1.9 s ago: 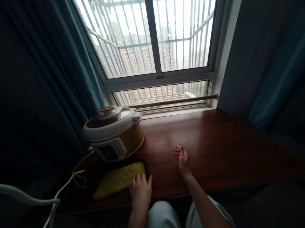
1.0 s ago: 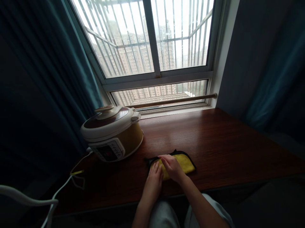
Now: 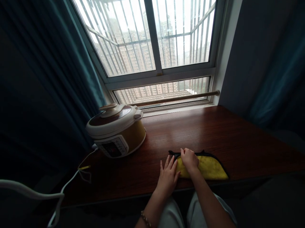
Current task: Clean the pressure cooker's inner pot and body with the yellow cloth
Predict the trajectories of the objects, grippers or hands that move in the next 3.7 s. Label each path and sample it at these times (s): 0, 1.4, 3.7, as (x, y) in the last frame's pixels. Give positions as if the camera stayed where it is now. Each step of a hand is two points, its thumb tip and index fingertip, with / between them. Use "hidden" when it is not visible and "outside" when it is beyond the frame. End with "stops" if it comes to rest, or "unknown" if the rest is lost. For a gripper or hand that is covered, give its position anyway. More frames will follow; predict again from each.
brown and white pressure cooker body: (119, 136) (119, 136) (160, 125)
round pressure cooker lid: (112, 117) (112, 117) (157, 107)
right hand: (182, 149)/(183, 154) (180, 149)/(182, 154) (178, 102)/(180, 104)

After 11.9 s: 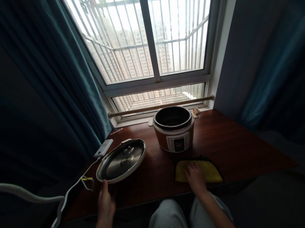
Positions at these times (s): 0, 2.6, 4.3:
yellow cloth with dark trim: (198, 171) hidden (206, 169)
dark metal inner pot: (173, 117) (169, 103) (183, 179)
left hand: (107, 179)/(108, 177) (145, 105)/(144, 110) (157, 187)/(155, 194)

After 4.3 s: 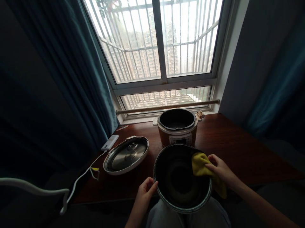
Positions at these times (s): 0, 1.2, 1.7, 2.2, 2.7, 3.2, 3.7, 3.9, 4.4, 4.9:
yellow cloth with dark trim: (206, 170) hidden (190, 114) (197, 132) (208, 160) (206, 155) (206, 155) (210, 157) (231, 166) (200, 172)
brown and white pressure cooker body: (178, 130) (176, 127) (176, 124) stops
dark metal inner pot: (183, 178) (182, 177) (182, 177) (182, 176) (183, 168) (184, 163) stops
left hand: (158, 182)/(156, 188) (162, 125)/(162, 126) (163, 123)/(160, 123) (154, 169)/(155, 174) (162, 171)/(160, 176) (164, 167)/(161, 173) (164, 167)/(161, 173) (162, 170)/(159, 176) (162, 190)/(164, 189) (172, 190)/(174, 176)

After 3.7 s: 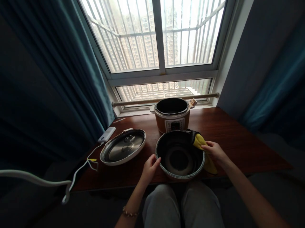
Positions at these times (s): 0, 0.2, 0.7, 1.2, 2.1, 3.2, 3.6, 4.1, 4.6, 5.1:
yellow cloth with dark trim: (202, 147) (205, 149) (225, 158) (195, 164) (200, 162) (198, 149) (188, 136) (178, 134) (195, 143) (197, 164)
left hand: (160, 158)/(157, 164) (158, 162)/(156, 167) (158, 179)/(159, 179) (168, 180)/(170, 167) (167, 178)/(170, 168) (180, 182)/(186, 175) (179, 180)/(186, 176) (182, 179)/(185, 175) stops
right hand: (201, 146)/(199, 144) (207, 146)/(204, 145) (226, 163)/(223, 154) (193, 171)/(192, 168) (190, 174)/(187, 175) (200, 152)/(199, 140) (188, 134)/(189, 135) (176, 132)/(178, 132) (194, 139)/(196, 141) (200, 159)/(204, 151)

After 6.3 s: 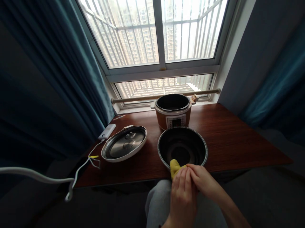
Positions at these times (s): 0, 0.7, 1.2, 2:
yellow cloth with dark trim: (175, 168) (178, 175) (163, 148) (176, 131)
left hand: (191, 186)/(192, 172) (178, 172)/(180, 171) (164, 155)/(160, 143) (171, 132)/(176, 127)
right hand: (188, 168)/(183, 169) (204, 154)/(207, 144) stops

